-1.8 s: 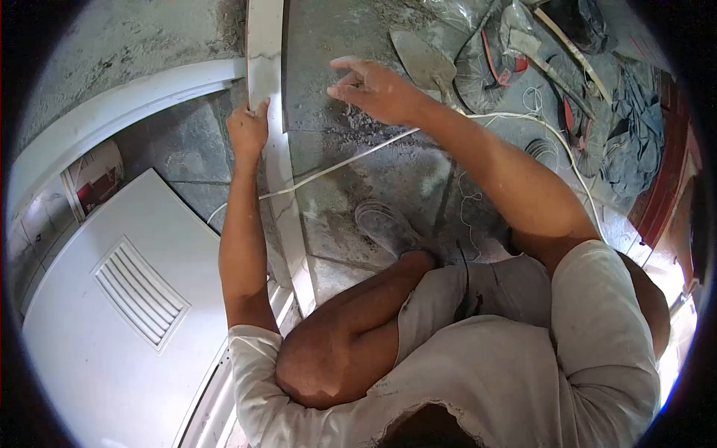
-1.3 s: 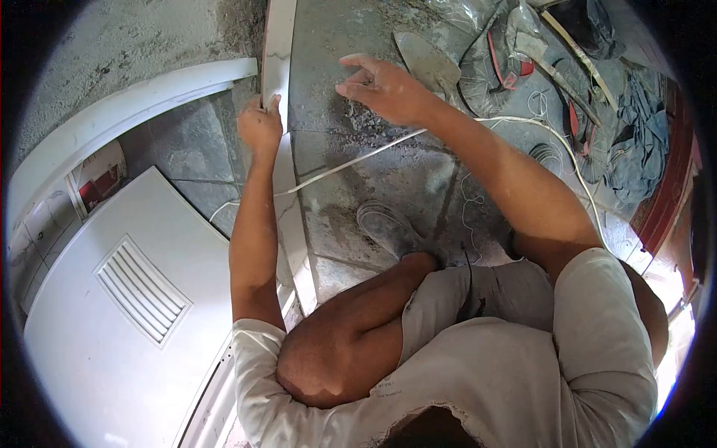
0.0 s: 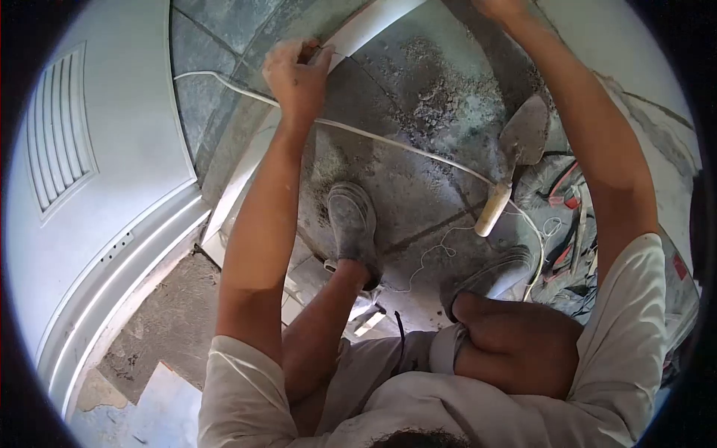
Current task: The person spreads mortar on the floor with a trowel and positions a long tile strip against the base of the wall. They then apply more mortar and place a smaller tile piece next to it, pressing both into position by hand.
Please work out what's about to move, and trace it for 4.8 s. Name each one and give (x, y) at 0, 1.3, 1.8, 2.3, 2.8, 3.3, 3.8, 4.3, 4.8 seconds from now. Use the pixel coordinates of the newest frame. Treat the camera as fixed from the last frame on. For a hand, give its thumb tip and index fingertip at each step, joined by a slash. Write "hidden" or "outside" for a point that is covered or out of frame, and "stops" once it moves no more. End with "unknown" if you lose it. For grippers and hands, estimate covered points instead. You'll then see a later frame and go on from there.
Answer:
shorter white marble-pattern tile strip: (387, 13) (390, 13) outside outside outside stops
left hand: (333, 52)/(315, 48) (335, 48)/(313, 44) (333, 50)/(316, 45) (331, 50)/(315, 45) (331, 51)/(315, 45) (354, 56)/(328, 52) (340, 21)/(340, 43) (346, 19)/(341, 57) (345, 19)/(341, 54)

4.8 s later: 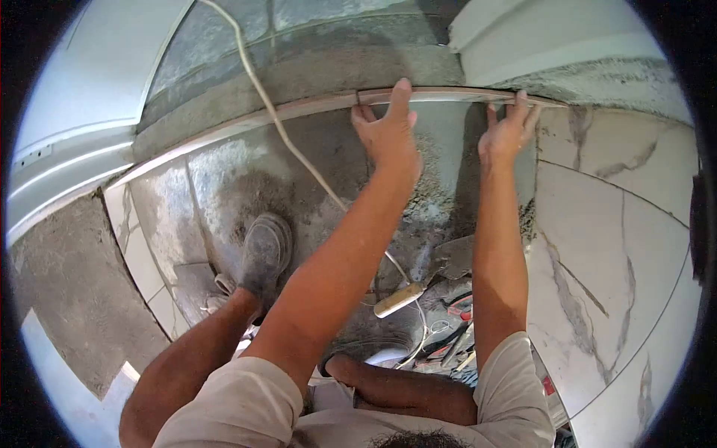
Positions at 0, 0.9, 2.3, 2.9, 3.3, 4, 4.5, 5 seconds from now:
left hand: (402, 86)/(359, 102) (402, 87)/(360, 102) (394, 85)/(360, 101) (397, 85)/(359, 105) (399, 84)/(359, 104) (399, 84)/(359, 103) (396, 80)/(374, 92) (380, 82)/(371, 100)
right hand: (520, 94)/(536, 105) (522, 94)/(544, 109) (540, 104)/(543, 108) (546, 101)/(543, 108) (545, 99)/(544, 108) (540, 107)/(544, 111) (533, 197)/(554, 182) (521, 218)/(533, 198)

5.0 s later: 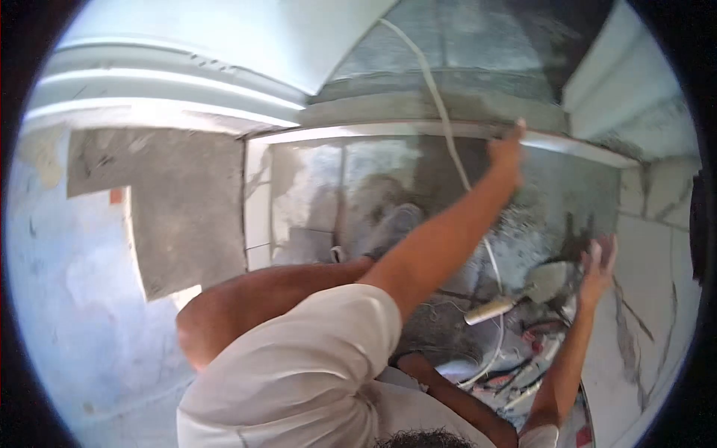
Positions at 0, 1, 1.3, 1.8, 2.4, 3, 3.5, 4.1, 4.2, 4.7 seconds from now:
shorter white marble-pattern tile strip: (571, 147) (573, 147) (572, 147) (580, 155) (573, 150) (566, 148) (568, 150) (586, 154) stops
left hand: (518, 124)/(507, 138) (502, 118)/(498, 129) (498, 118)/(491, 133) (523, 170)/(522, 148) (510, 141)/(516, 117) (521, 141)/(522, 121) (543, 142)/(541, 132) (547, 141)/(544, 130) stops
right hand: (599, 246)/(610, 236) (589, 228)/(605, 220) (590, 228)/(606, 221) (588, 216)/(603, 206) (591, 159)/(581, 163) (588, 145)/(585, 152) (588, 145)/(591, 157) stops

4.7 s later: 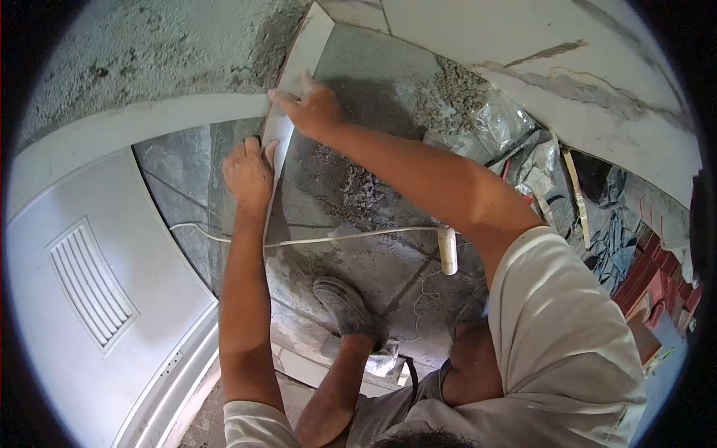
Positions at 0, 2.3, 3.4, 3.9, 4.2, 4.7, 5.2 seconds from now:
shorter white marble-pattern tile strip: (291, 84) (288, 106) (290, 95) (288, 101) (286, 104) stops
right hand: (270, 97)/(310, 75) (291, 30)/(334, 33) (294, 39)/(330, 30) unknown

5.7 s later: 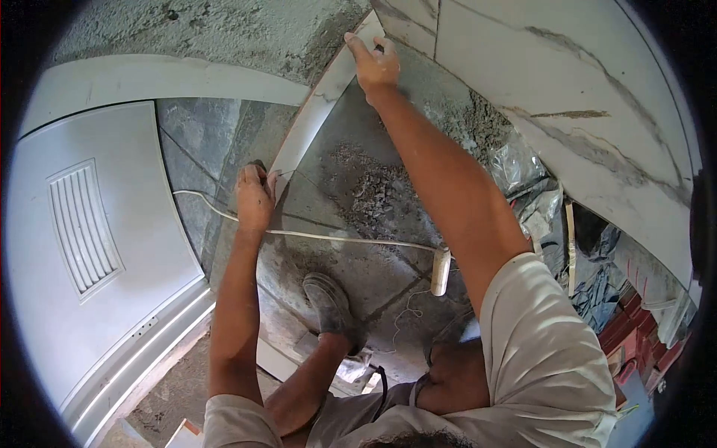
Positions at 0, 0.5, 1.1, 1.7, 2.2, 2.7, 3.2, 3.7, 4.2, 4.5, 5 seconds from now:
shorter white marble-pattern tile strip: (322, 99) (322, 102) (327, 99) (339, 84) (339, 89) (337, 88) (334, 94) (334, 94) (327, 97) stops
left hand: (274, 173)/(260, 175) (273, 174)/(259, 175) (269, 175)/(248, 178) (275, 155)/(288, 160) (270, 158)/(284, 160) (261, 166)/(281, 159) (258, 174)/(283, 166) (259, 170)/(285, 164) (256, 171)/(289, 162) (253, 170)/(290, 162) (279, 154)/(274, 167)
right hand: (346, 40)/(377, 41) (348, 42)/(376, 38) (340, 68)/(375, 35) (347, 43)/(378, 26) (344, 42)/(374, 27) (342, 43)/(378, 28) (341, 44)/(374, 29) (339, 44)/(377, 29) (349, 42)/(379, 27) (369, 90)/(392, 65) (465, 240)/(461, 205)

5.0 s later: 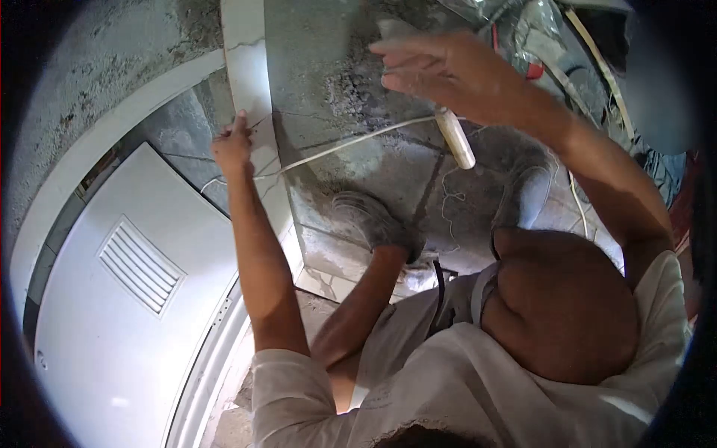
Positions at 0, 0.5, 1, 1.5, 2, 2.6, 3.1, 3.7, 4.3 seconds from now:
left hand: (234, 111)/(242, 123) (248, 108)/(229, 106) (247, 106)/(230, 112) (248, 104)/(230, 114) (245, 104)/(232, 103) (239, 117)/(223, 114) (247, 152)/(231, 150) (240, 135)/(233, 130) (240, 84)/(223, 85)
right hand: (394, 79)/(378, 46) (571, 103)/(556, 50) (576, 104)/(567, 59) (558, 93)/(546, 54) (533, 86)/(521, 46) (559, 111)/(550, 69) (592, 158)/(598, 78) (527, 234)/(554, 128) (531, 268)/(554, 153)

